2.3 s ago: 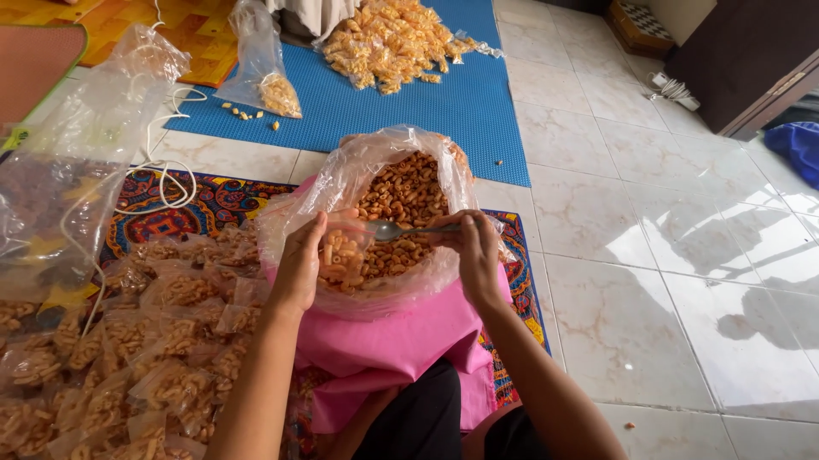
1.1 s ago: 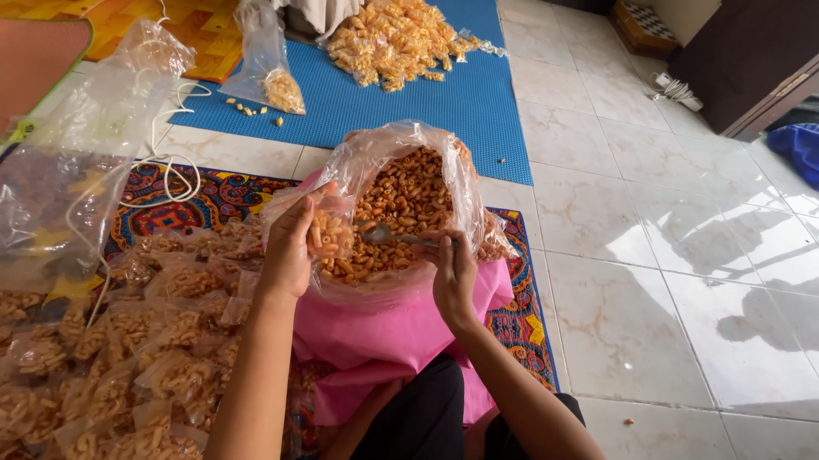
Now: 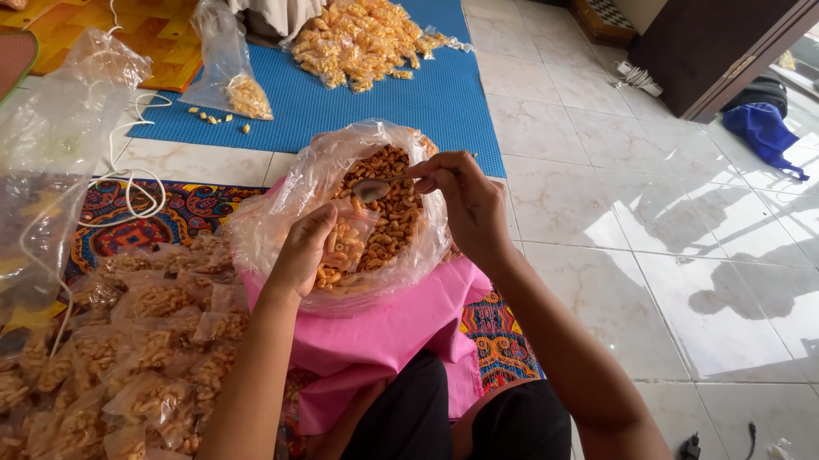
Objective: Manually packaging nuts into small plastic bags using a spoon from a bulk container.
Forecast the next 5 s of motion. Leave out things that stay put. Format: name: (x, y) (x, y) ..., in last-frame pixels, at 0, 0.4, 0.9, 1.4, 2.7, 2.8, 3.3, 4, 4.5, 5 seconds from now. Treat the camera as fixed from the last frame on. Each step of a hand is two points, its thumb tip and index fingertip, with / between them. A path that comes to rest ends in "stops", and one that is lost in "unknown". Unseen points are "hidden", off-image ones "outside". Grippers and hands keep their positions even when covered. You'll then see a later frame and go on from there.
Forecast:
metal spoon: (394, 184) (397, 184) (381, 210) (381, 236) (386, 190) (380, 188) (384, 200) (372, 226) (381, 237) (402, 195)
small clear zip bag: (348, 236) (347, 237) (344, 243) (315, 233) (339, 239) (340, 239) (336, 243) (309, 234) (309, 237) (336, 238)
left hand: (334, 207)/(340, 234) (336, 208)/(340, 241) (336, 213)/(344, 243) (300, 208)/(325, 199) (327, 208)/(336, 231) (330, 210)/(336, 232) (332, 199)/(339, 232) (294, 203)/(318, 193) (291, 204)/(314, 212) (330, 207)/(342, 220)
right hand: (440, 168)/(425, 172) (457, 156)/(438, 161) (424, 176)/(409, 183) (413, 224)/(400, 230) (452, 174)/(432, 173) (449, 171)/(428, 170) (457, 174)/(439, 177) (402, 231)/(390, 233) (430, 231)/(415, 241) (474, 189)/(452, 196)

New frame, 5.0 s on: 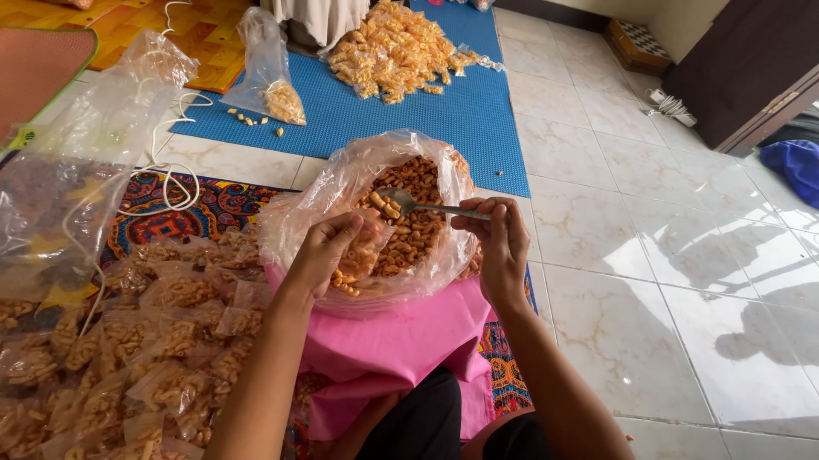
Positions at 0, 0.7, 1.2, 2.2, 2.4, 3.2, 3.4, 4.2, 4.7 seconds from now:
metal spoon: (431, 207) (417, 208) (422, 216) (437, 201) (437, 208) (439, 214) (439, 215) (466, 328) hidden
small clear zip bag: (363, 245) (376, 249) (380, 250) (379, 251) (378, 251) (384, 254) (383, 254) (394, 270) (412, 320)
left hand: (360, 214)/(370, 228) (368, 219)/(372, 235) (374, 218)/(379, 235) (380, 225)/(384, 245) (372, 227)/(375, 246) (380, 230)/(385, 245) (376, 229)/(389, 236) (393, 244)/(411, 245) (431, 303)/(428, 299)
right hand: (504, 206)/(481, 212) (471, 197)/(451, 204) (481, 197)/(460, 208) (506, 194)/(480, 201) (507, 197)/(482, 205) (517, 197)/(490, 206) (513, 200)/(484, 207) (413, 262)/(418, 262) (433, 300)/(436, 305)

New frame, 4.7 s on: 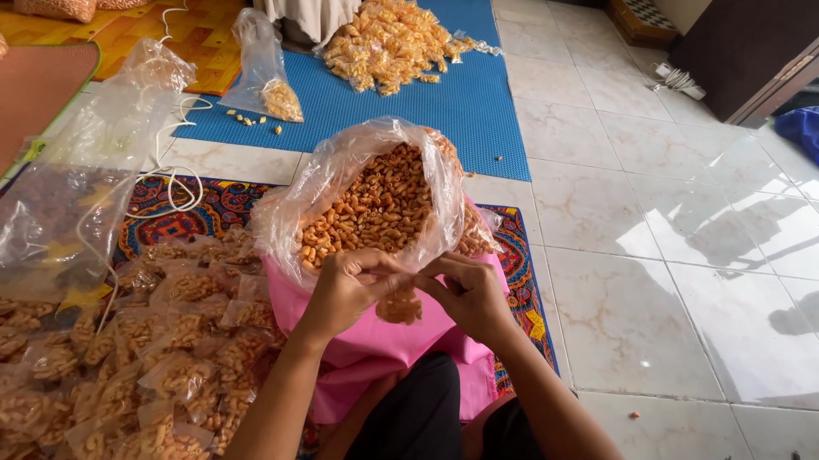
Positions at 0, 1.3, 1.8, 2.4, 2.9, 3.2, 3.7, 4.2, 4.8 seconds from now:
metal spoon: hidden (482, 336) hidden hidden (407, 294) (408, 271) (426, 273) hidden hidden
small clear zip bag: hidden hidden hidden (279, 211) (283, 212) (257, 236) (314, 267) (407, 330) (396, 346)
large open plastic bag of nuts: (369, 207) (374, 209) (395, 251) (381, 241) stops
left hand: (415, 282)/(413, 278) (324, 259)/(293, 248) (345, 309)/(334, 295) (286, 220)/(259, 211) (278, 219)/(268, 215) (260, 237)/(249, 229) (304, 268)/(317, 263) (400, 343)/(403, 330) (395, 358)/(392, 336)
right hand: (418, 280)/(421, 285) (408, 292)/(415, 295) (458, 318)/(464, 323) (489, 325)/(464, 309) (458, 297)/(437, 297) (444, 289)/(427, 298) (491, 286)/(461, 282) (436, 322)/(434, 313) (437, 352)/(429, 342)

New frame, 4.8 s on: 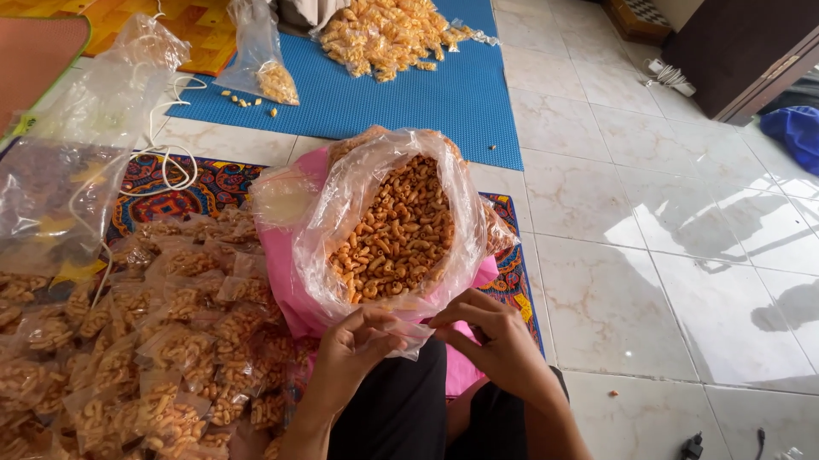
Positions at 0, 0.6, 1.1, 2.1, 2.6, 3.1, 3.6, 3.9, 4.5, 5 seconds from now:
metal spoon: hidden hidden hidden (441, 228) (409, 255) (445, 228) (455, 213) (445, 210) (415, 253) (417, 257)
small clear zip bag: (401, 331) (406, 360) (406, 357) (351, 323) (326, 294) (361, 267) (388, 241) (387, 242) (336, 238) (335, 233)
left hand: (399, 342)/(396, 321) (412, 363)/(407, 332) (399, 348)/(428, 335) (332, 315)/(358, 294) (313, 288)/(332, 263) (350, 251)/(373, 234) (381, 208)/(384, 235) (373, 219)/(385, 231) (319, 212)/(337, 196) (311, 206)/(332, 190)
right hand: (441, 337)/(434, 328) (425, 366)/(426, 355) (425, 368)/(416, 350) (467, 244)/(459, 239) (442, 273)/(432, 263) (512, 234)/(492, 237) (516, 231)/(492, 230) (507, 221)/(492, 216) (449, 259)/(432, 261) (471, 260)/(454, 265)

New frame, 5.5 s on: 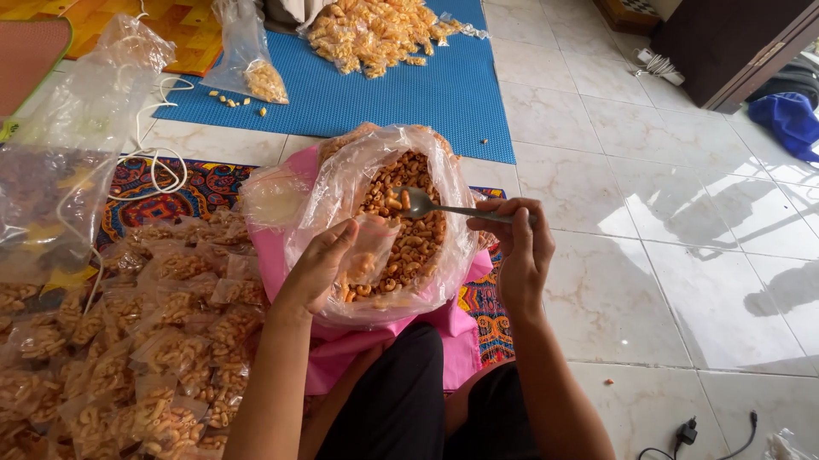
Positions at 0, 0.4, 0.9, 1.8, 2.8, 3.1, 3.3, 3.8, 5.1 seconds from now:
metal spoon: (454, 210) (417, 214) (415, 215) (405, 242) (445, 206) (415, 209) (412, 221) (416, 211) (425, 221)
small clear zip bag: (367, 249) (374, 246) (373, 246) (335, 232) (383, 255) (391, 249) (395, 251) (398, 247) (409, 249)
left hand: (354, 222)/(358, 246) (364, 224)/(379, 231) (369, 221)/(382, 218) (309, 206)/(334, 193) (367, 225)/(386, 229) (369, 210)/(393, 224) (377, 220)/(400, 220) (376, 217)/(403, 220) (385, 217)/(422, 216)
right hand: (528, 209)/(504, 214) (482, 199)/(461, 195) (485, 199)/(454, 203) (448, 244)/(435, 251) (514, 174)/(488, 183) (451, 179)/(431, 184) (435, 186)/(418, 193) (463, 176)/(443, 186) (464, 165)/(446, 174)

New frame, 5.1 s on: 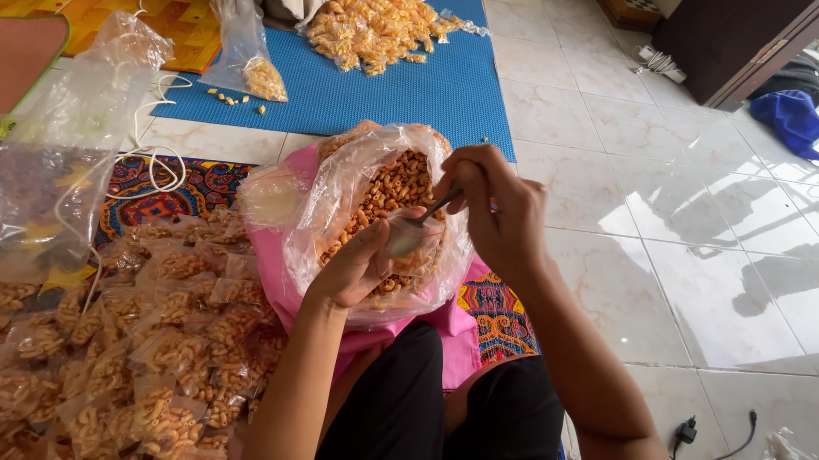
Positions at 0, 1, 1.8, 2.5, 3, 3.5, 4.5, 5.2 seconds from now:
metal spoon: (425, 216) (400, 256) (452, 203) (433, 207) (412, 229) (387, 256) (442, 205) (435, 206)
small clear zip bag: (409, 244) (325, 231) (376, 249) (380, 249) (343, 231) (343, 234) (375, 245) (371, 242)
left hand: (386, 212)/(423, 212) (306, 216)/(323, 195) (363, 222)/(384, 226) (363, 221)/(382, 229) (320, 208)/(342, 194) (325, 212)/(346, 196) (360, 222)/(385, 215) (355, 219)/(377, 217)
right hand: (464, 159)/(446, 169) (451, 242)/(436, 251) (537, 191)/(513, 197) (510, 196)/(478, 192) (431, 246)/(419, 250) (418, 277)/(407, 284) (528, 213)/(503, 221) (524, 219)/(493, 213)

